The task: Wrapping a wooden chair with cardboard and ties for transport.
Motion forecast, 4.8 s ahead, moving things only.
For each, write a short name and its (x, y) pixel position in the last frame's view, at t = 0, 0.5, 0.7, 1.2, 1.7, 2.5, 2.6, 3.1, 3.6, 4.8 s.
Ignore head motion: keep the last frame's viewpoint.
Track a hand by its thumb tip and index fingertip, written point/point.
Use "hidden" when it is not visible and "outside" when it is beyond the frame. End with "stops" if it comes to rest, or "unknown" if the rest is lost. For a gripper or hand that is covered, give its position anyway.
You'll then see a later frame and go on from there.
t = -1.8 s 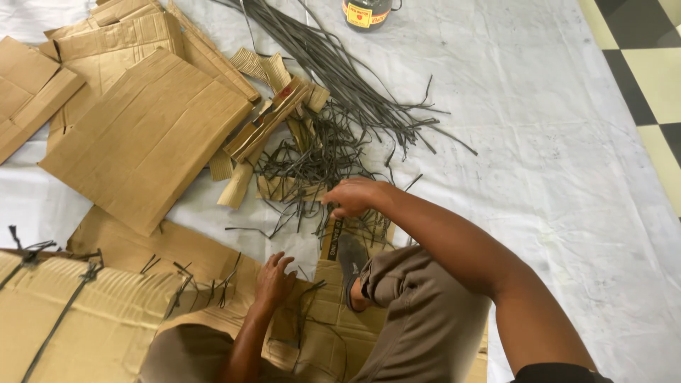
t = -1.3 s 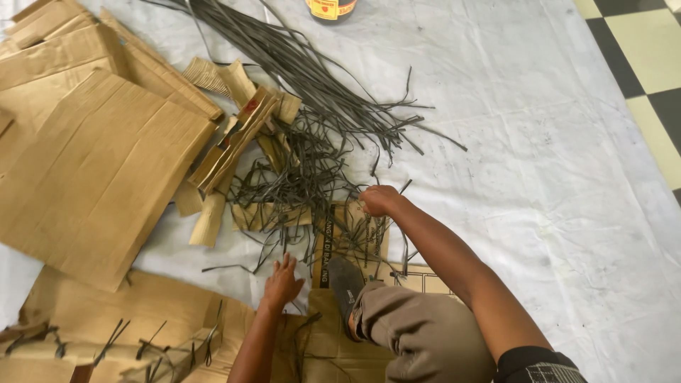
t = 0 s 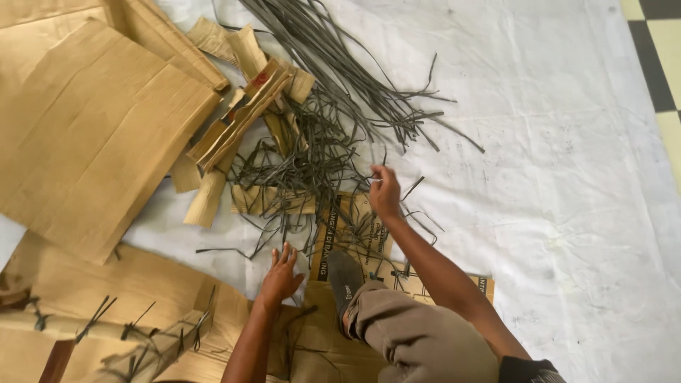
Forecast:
dark plastic tie strip: (378, 170) (312, 232) (301, 292) (285, 313) (256, 279) (252, 328) (242, 315) (254, 329) outside outside
left hand: (303, 279)/(294, 252) (300, 290)/(290, 253) (307, 312)/(311, 286) (259, 321)/(280, 315) (154, 323)/(181, 313) (240, 348)/(252, 342) (227, 330)/(238, 333) (236, 357)/(229, 331) outside/(212, 368) outside
right hand: (376, 177)/(371, 166) (312, 300)/(308, 303) (316, 320)/(308, 321) (295, 312)/(267, 295) (321, 233)/(326, 231) (260, 311)/(250, 301) (256, 301)/(251, 292) (261, 304)/(274, 287) outside/(207, 370) outside

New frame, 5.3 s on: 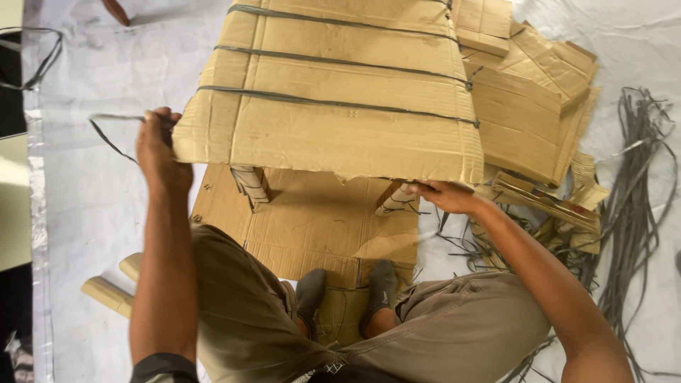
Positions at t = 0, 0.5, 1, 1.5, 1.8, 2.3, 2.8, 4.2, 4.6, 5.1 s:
dark plastic tie strip: (133, 118) (221, 88) (258, 122) (290, 134) (301, 135) (319, 132) stops
left hand: (146, 115)/(165, 111) (226, 99)/(227, 101) (364, 124)/(367, 121) (440, 146)/(444, 144) (474, 151)/(464, 155) (481, 147)/(468, 151) (471, 149)/(464, 151) (472, 149)/(464, 151) (477, 148)/(474, 147) (474, 145)/(481, 143)
right hand: (412, 188)/(410, 188) (494, 168)/(487, 169) (501, 167)/(496, 158) (481, 175)/(477, 169) (496, 165)/(494, 166) (516, 152)/(503, 143) (492, 158)/(492, 148) (484, 157)/(484, 153) (492, 149)/(494, 147) (490, 151)/(486, 159)

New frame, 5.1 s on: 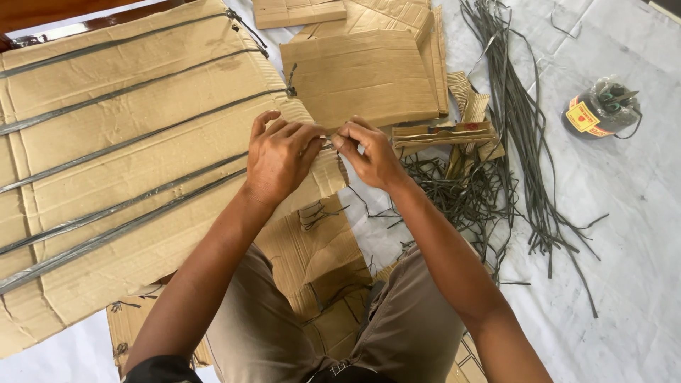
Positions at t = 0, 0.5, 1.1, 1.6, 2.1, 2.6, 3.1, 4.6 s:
dark plastic tie strip: (138, 218) (134, 221) (135, 230) (137, 234) (133, 238) (134, 239) (131, 235) (135, 232)
left hand: (318, 140)/(322, 135) (329, 148)/(334, 141) (323, 151)/(320, 152) (337, 164)/(335, 166) (341, 170)/(337, 175) (339, 163)/(338, 162) (330, 155)/(328, 158) (328, 147)/(320, 138)
right hand: (335, 139)/(337, 146) (337, 130)/(336, 140) (327, 133)/(335, 153) (322, 142)/(331, 161) (327, 133)/(340, 156) (331, 140)/(338, 159) (336, 136)/(339, 145) (337, 158)/(338, 151)

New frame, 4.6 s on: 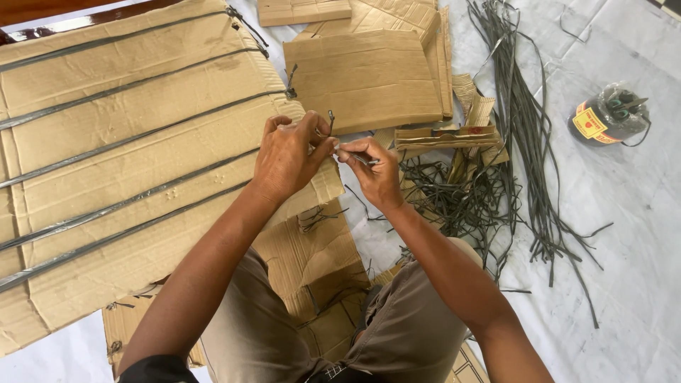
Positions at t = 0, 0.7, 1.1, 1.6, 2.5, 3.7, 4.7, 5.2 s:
dark plastic tie strip: (138, 226) (138, 227) (139, 223) (139, 222) (152, 215) (142, 222) stops
right hand: (340, 154)/(341, 147) (342, 147)/(341, 147) (338, 151)/(338, 153) (342, 150)/(338, 148) (334, 136)/(334, 133) (340, 132)/(340, 146) (339, 150)/(339, 145) (336, 146)/(338, 146)

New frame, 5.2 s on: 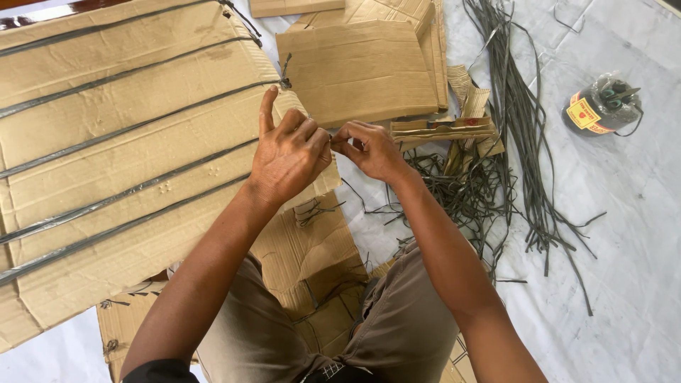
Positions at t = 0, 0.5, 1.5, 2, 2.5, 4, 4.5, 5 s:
dark plastic tie strip: (138, 221) (141, 221) (136, 222) (220, 201) stops
left hand: (318, 135)/(315, 140) (331, 146)/(319, 146) (341, 149)/(330, 141) (353, 170)/(336, 169) (330, 246)/(326, 242) (362, 275)/(360, 269) (362, 261)/(365, 251) (355, 237)/(354, 216)
right hand: (334, 144)/(337, 144) (337, 151)/(338, 153) (340, 159)/(335, 158) (343, 183)/(353, 185) (363, 192)/(363, 187) (453, 224)/(445, 216) (428, 222)/(424, 215) (412, 225)/(411, 220)

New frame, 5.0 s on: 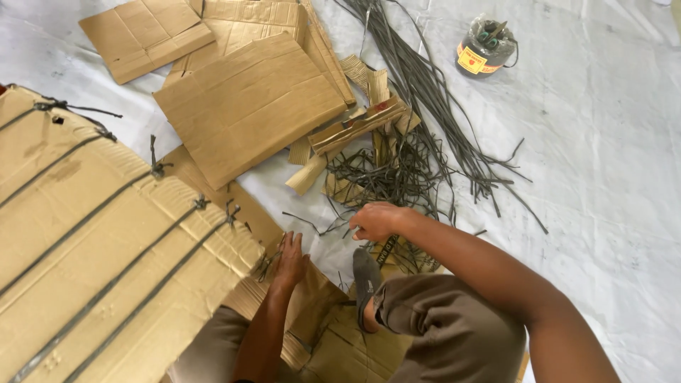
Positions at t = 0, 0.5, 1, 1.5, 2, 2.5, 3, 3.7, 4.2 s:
flat folded cardboard sheet: (250, 109) (250, 109) (250, 109) (245, 94) (281, 98) (286, 96) (321, 81) (269, 98) (234, 111)
left hand: (308, 257)/(300, 236) (296, 237)/(270, 222) (295, 233)/(269, 220) (296, 239)/(271, 227) (296, 243)/(270, 229) (297, 242)/(270, 228) (299, 245)/(274, 231) stops
right hand: (353, 235)/(351, 227) (316, 196)/(316, 193) (282, 157)/(288, 161) (281, 154)/(284, 161) (340, 145)/(348, 148) (350, 143)/(356, 143) (368, 129)/(370, 130) (331, 135)/(335, 131) (295, 145)/(299, 149)

